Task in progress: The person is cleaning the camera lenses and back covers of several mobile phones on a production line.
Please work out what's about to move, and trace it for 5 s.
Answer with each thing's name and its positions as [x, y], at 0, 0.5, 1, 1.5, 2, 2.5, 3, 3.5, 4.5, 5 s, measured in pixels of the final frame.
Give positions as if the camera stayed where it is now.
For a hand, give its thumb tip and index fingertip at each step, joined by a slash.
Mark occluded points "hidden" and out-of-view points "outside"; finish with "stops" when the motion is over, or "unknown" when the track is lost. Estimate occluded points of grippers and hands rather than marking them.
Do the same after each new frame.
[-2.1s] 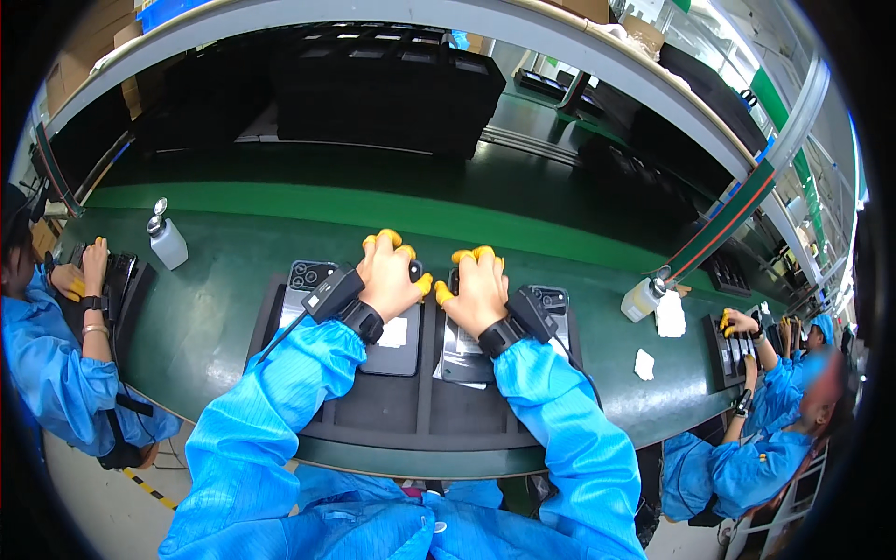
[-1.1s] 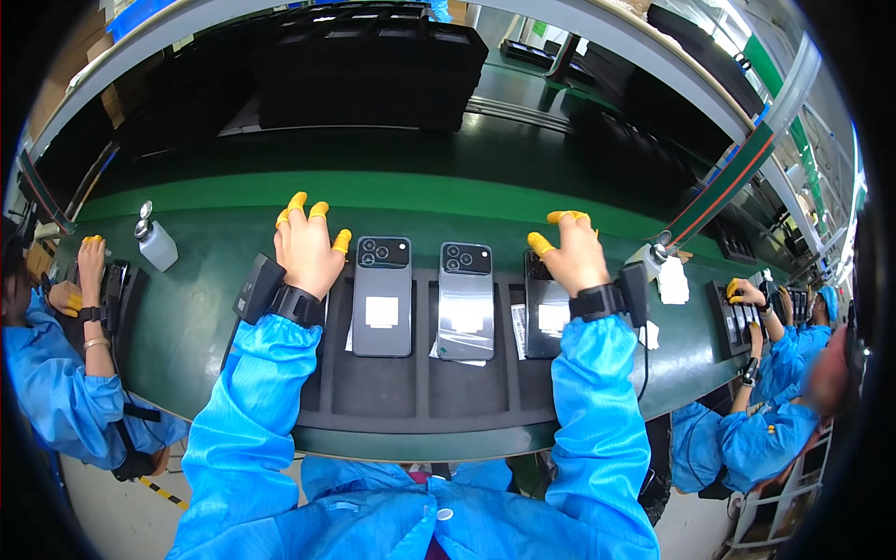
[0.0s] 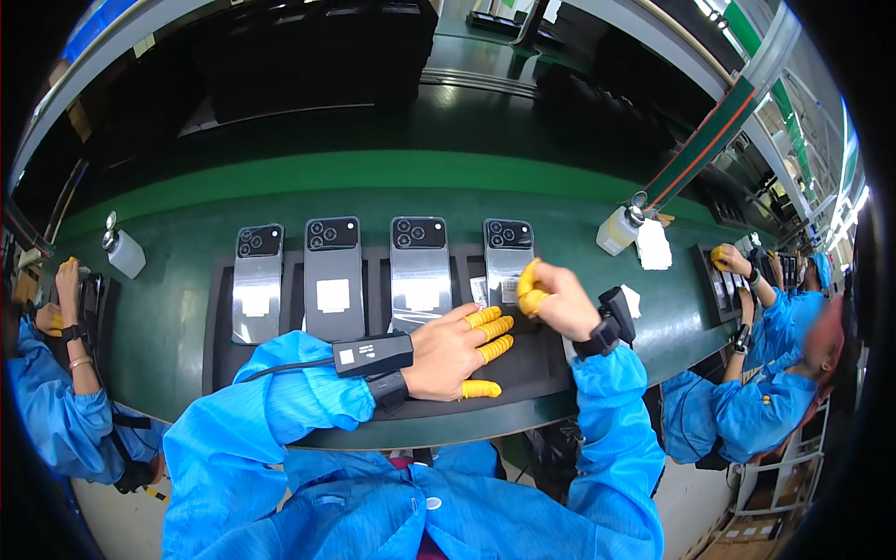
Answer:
clear protective films: [510, 269] [456, 254] [432, 241] [466, 215] [272, 252] [270, 252] [524, 211] hidden hidden hidden
left hand: [495, 394]/[506, 338] [479, 442]/[509, 381] [405, 431]/[425, 393] [441, 412]/[439, 339] [374, 470]/[384, 421] [274, 395]/[260, 355] [292, 380]/[263, 331] [331, 344]/[306, 296] [296, 281]/[301, 261] [297, 278]/[303, 258]
right hand: [525, 295]/[525, 291] [433, 308]/[432, 287] [413, 332]/[414, 310] [475, 224]/[470, 216] [254, 321]/[248, 302] [252, 295]/[257, 297] [600, 181]/[573, 166] [677, 411]/[683, 408] [607, 422]/[597, 426] [665, 394]/[661, 391]

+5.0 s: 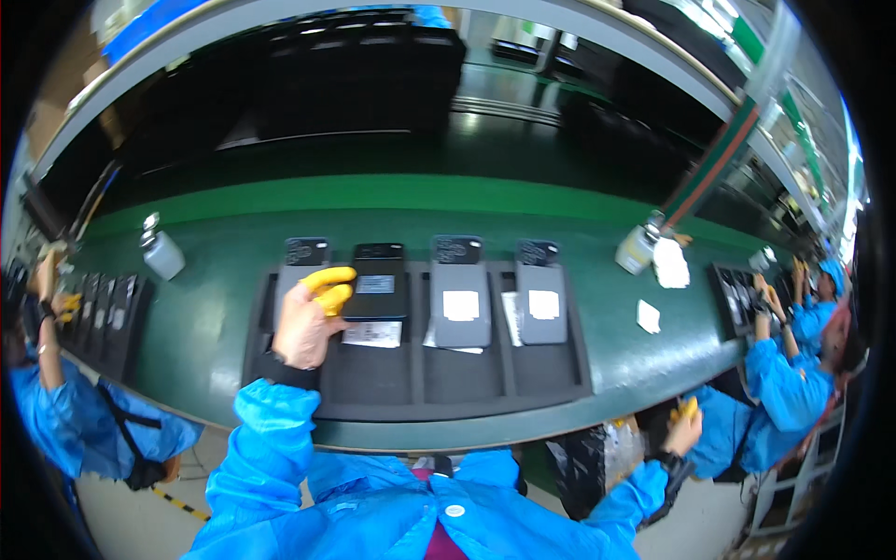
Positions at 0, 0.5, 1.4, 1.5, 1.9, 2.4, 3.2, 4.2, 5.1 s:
grey phone with white label: [375, 283] [374, 289] [334, 278] [353, 284] [358, 285] [327, 278] [351, 286] stops
left hand: [340, 290]/[346, 271] [334, 298]/[339, 282] [291, 286]/[297, 264] [311, 288]/[312, 270] [319, 288]/[316, 274] [282, 286]/[289, 265] [300, 298]/[310, 276] [324, 292]/[318, 276] [324, 295]/[316, 277]
right hand: [684, 405]/[681, 403] [654, 328]/[656, 317] [662, 469]/[665, 459] [661, 459]/[663, 450] [626, 423]/[630, 419] [631, 433]/[629, 437] [680, 433]/[679, 429] [589, 439]/[589, 430] [612, 436]/[605, 427]

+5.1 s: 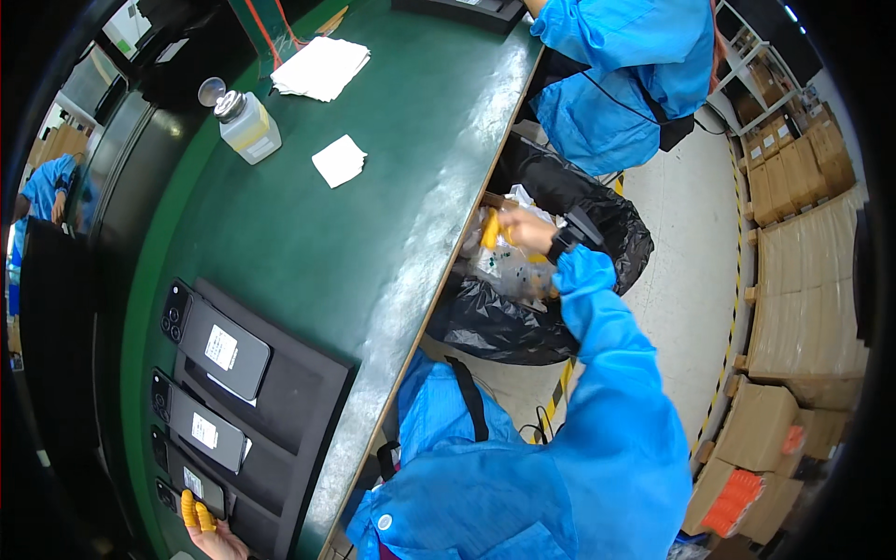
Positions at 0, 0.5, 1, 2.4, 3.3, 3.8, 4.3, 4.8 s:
grey phone with white label: [190, 477] [190, 472] [192, 474] [203, 459] stops
small white cleaning wipe: hidden hidden hidden [408, 103] [406, 70] [404, 84] [419, 78] [413, 80]
left hand: [194, 499]/[184, 488] [196, 504]/[182, 486] [197, 499]/[188, 489] [208, 491]/[198, 481] stops
right hand: [510, 244]/[495, 242] [489, 225]/[475, 217] [501, 258]/[507, 242] [433, 75]/[418, 58] [413, 53]/[413, 44] [403, 75]/[411, 58] [418, 60]/[416, 59] [414, 65]/[419, 60]

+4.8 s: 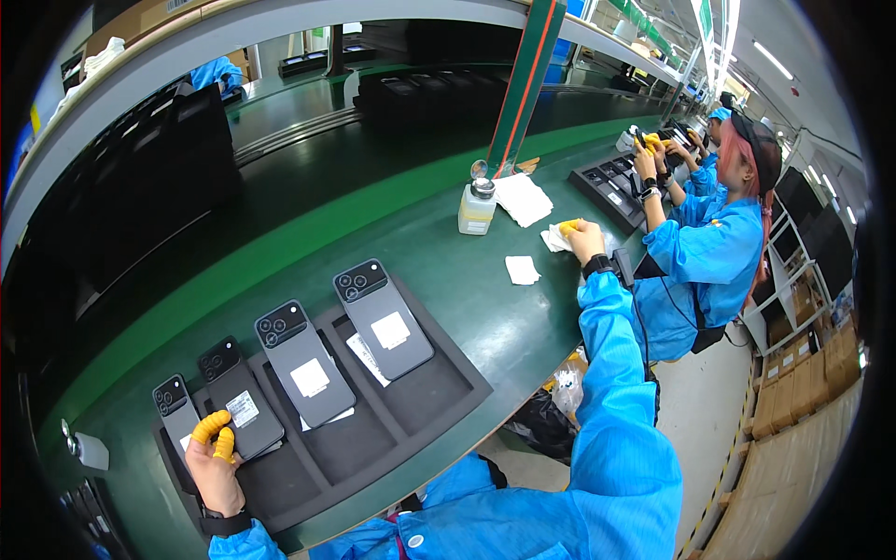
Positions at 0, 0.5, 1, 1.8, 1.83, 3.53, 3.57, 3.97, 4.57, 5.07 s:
small white cleaning wipe: [556, 238] [550, 228] [500, 245] [492, 184] [490, 184] [357, 291] [366, 293] [359, 289] [396, 283] [382, 272]
left hand: [227, 429]/[223, 414] [229, 428]/[226, 413] [234, 427]/[231, 412] [242, 435]/[233, 417] [244, 438]/[233, 418] [401, 391]/[397, 339] [400, 391]/[397, 340] [386, 390]/[398, 341] stops
right hand: [563, 229]/[565, 226] [573, 217]/[556, 211] [511, 231]/[494, 218] [507, 192]/[496, 185] [505, 192]/[495, 185] [381, 298]/[353, 287] [392, 297]/[364, 287] [391, 302]/[368, 292] [421, 301]/[394, 286] [408, 281]/[388, 272]

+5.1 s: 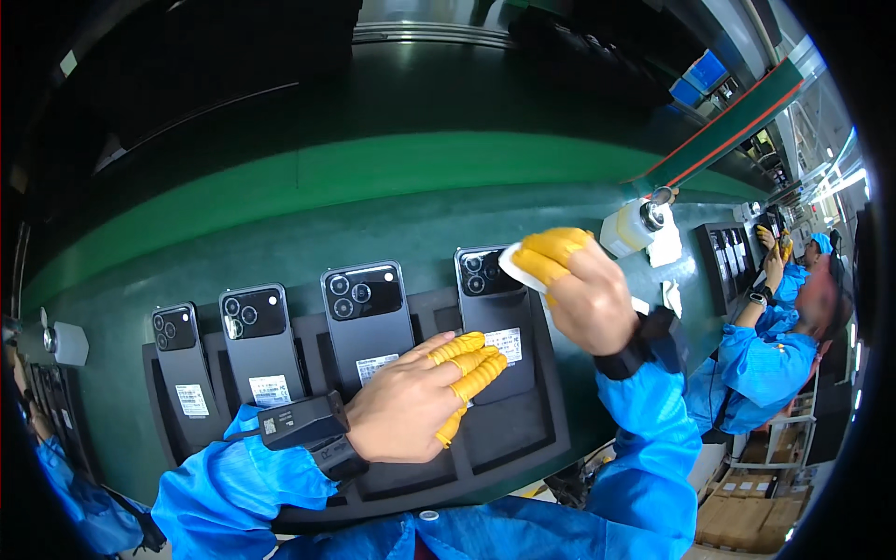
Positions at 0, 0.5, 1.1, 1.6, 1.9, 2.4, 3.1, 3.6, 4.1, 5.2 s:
small white cleaning wipe: [517, 265] [529, 245] [478, 281] [509, 258] [469, 289] [499, 256] [485, 279] [486, 279] [481, 279] [488, 279]
right hand: [543, 290]/[527, 271] [536, 259]/[528, 249] [510, 297]/[494, 274] [542, 272]/[526, 252] [495, 303]/[482, 289] [533, 272]/[516, 256] [523, 289]/[510, 282] [525, 291]/[509, 284] [511, 296]/[496, 284] [528, 298]/[514, 283]

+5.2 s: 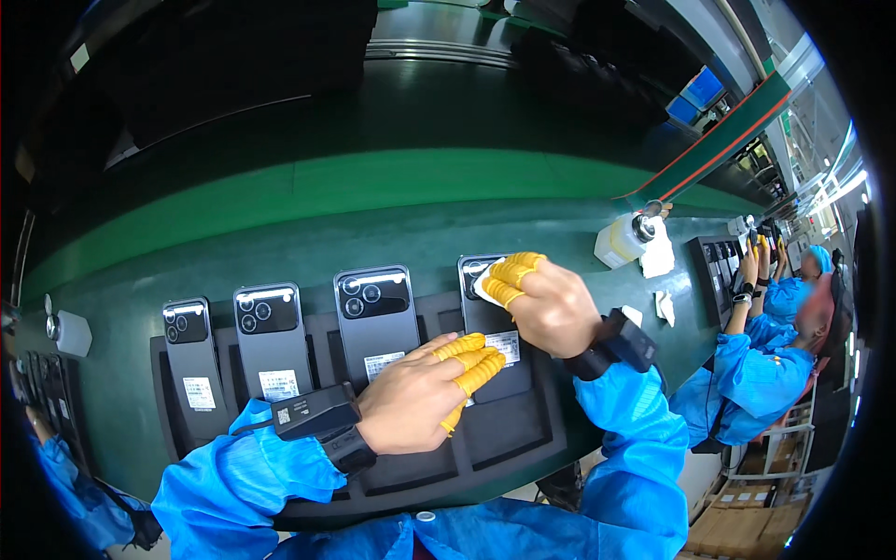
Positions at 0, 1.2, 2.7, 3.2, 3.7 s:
small white cleaning wipe: [487, 286] [496, 266] [362, 293] [388, 300] [368, 272]
left hand: [452, 400]/[499, 357] [459, 396]/[503, 355] [381, 439]/[402, 395] stops
right hand: [524, 303]/[511, 289] [529, 278]/[517, 266] [399, 329]/[384, 315] [420, 312]/[402, 302] [402, 284]/[385, 269]

